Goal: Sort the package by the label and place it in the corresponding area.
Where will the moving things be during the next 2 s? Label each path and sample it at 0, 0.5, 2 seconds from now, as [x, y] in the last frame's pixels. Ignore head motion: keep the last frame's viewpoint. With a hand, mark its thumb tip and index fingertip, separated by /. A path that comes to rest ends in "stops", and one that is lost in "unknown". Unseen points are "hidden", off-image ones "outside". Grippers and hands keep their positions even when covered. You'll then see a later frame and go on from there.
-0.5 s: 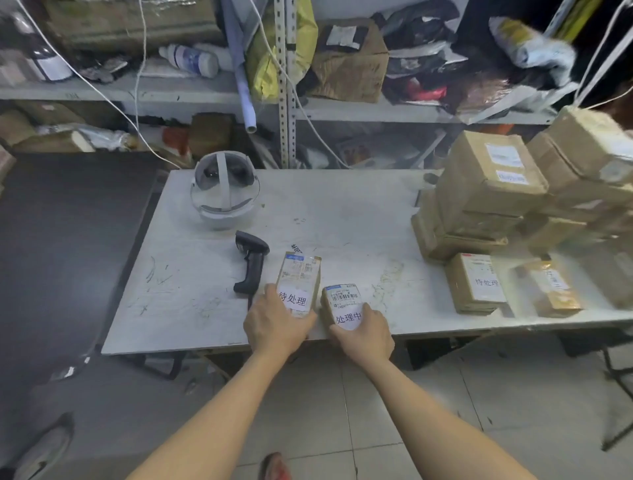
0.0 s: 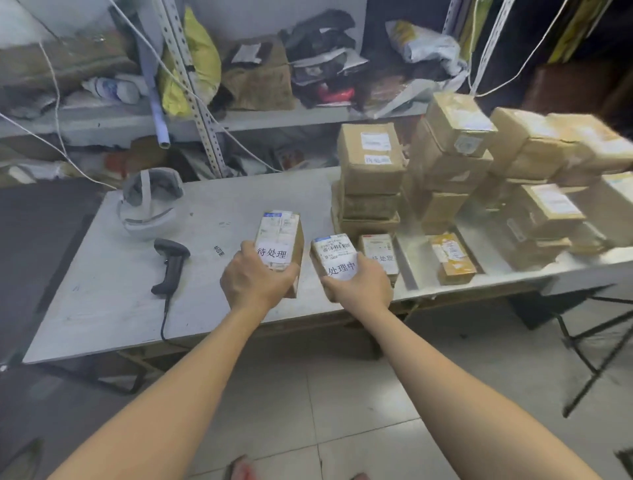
small cardboard box labeled 待处理: [278, 244] [382, 225] [396, 231]
small box with white label 处理中: [335, 258] [465, 226] [463, 243]
left hand: [295, 257]/[257, 252] [400, 241]/[359, 232] [423, 247]/[383, 235]
right hand: [325, 279]/[345, 268] [455, 239]/[470, 238] [456, 259]/[474, 245]

